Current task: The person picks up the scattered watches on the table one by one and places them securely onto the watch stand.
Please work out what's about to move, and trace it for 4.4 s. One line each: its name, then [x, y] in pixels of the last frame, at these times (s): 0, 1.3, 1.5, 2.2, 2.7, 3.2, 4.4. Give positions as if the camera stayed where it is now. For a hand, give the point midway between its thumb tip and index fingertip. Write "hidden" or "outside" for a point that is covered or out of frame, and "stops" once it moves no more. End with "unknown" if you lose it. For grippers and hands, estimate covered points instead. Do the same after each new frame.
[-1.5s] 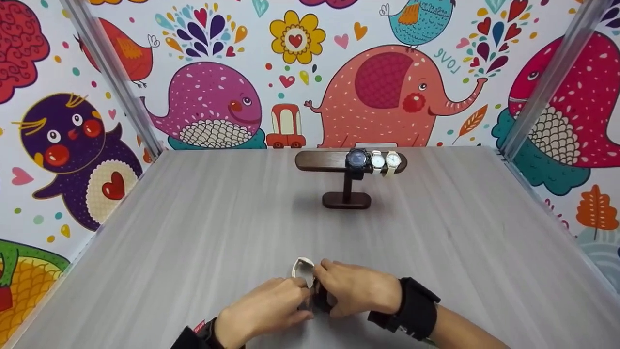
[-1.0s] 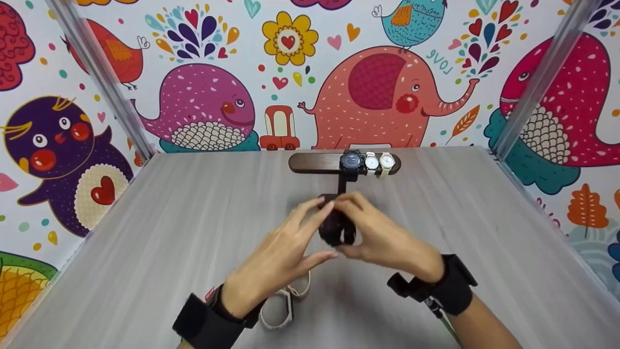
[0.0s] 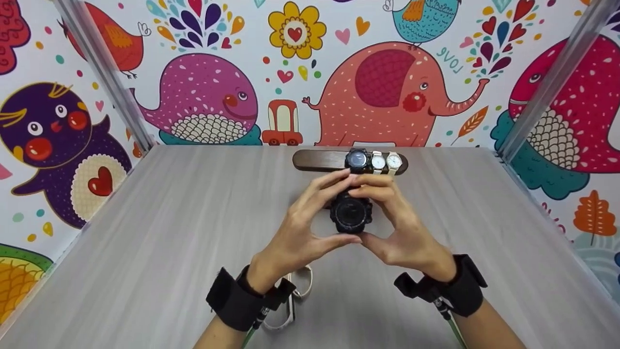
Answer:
chunky black watch: [351, 212] [334, 188] [316, 180] [294, 174] [290, 177] [289, 167] [308, 159]
left hand: [356, 215] [337, 192] [321, 183] [297, 177] [292, 180] [291, 171] [312, 162]
right hand: [353, 218] [356, 185] [382, 167] [394, 167] stops

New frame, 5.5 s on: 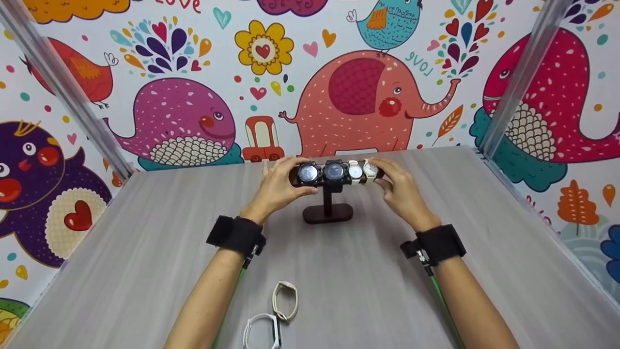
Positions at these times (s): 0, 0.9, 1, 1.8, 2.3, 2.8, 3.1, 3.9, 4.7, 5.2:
cream strap analog watch: [285, 301] [285, 301] [285, 301] [285, 301] [287, 300] [291, 288] [293, 279] [294, 250] [302, 235] [297, 223]
left hand: [314, 179] [277, 202] [271, 209] [280, 294] [285, 299] [292, 292] [298, 284] [295, 253] [303, 240] [297, 227]
right hand: [372, 174] [355, 177] [345, 184] [288, 292] [289, 301] [294, 293] [292, 286] [292, 255] [302, 237] [305, 226]

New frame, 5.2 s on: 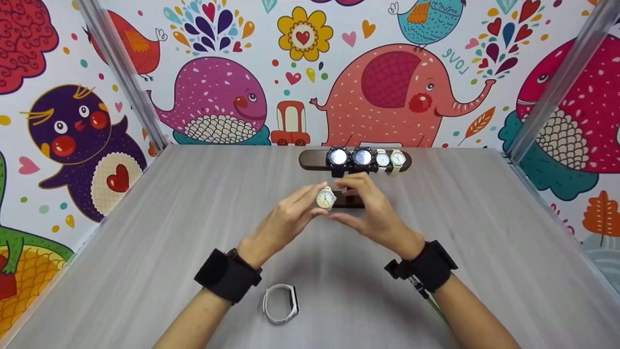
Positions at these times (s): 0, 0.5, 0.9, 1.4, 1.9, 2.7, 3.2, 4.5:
cream strap analog watch: [325, 199] [294, 164] [289, 154] [300, 155] [304, 157] [309, 157] [313, 157] [319, 158]
left hand: [325, 203] [297, 168] [291, 156] [301, 157] [305, 159] [310, 159] [314, 160] [317, 164]
right hand: [333, 203] [381, 168] [402, 161] [399, 165] [401, 165] [400, 166] [399, 166] [395, 162]

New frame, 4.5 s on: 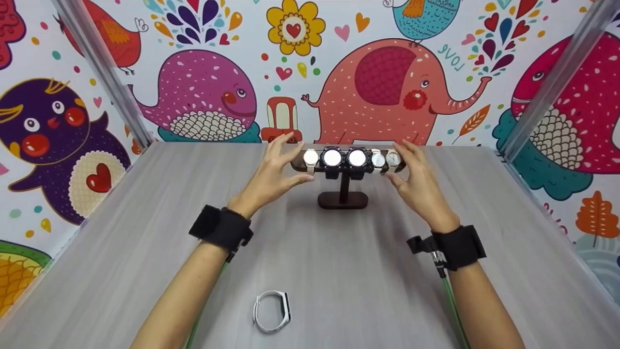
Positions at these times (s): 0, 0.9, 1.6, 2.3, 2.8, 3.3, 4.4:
white fitness band with black screen: [271, 310] [271, 310] [280, 309] [310, 233] [328, 224] [321, 210] [287, 156]
left hand: [308, 165] [272, 275] [278, 325] [311, 235] [330, 224] [321, 212] [290, 161]
right hand: [390, 163] [286, 271] [284, 316] [311, 238] [327, 232] [336, 212] [392, 162]

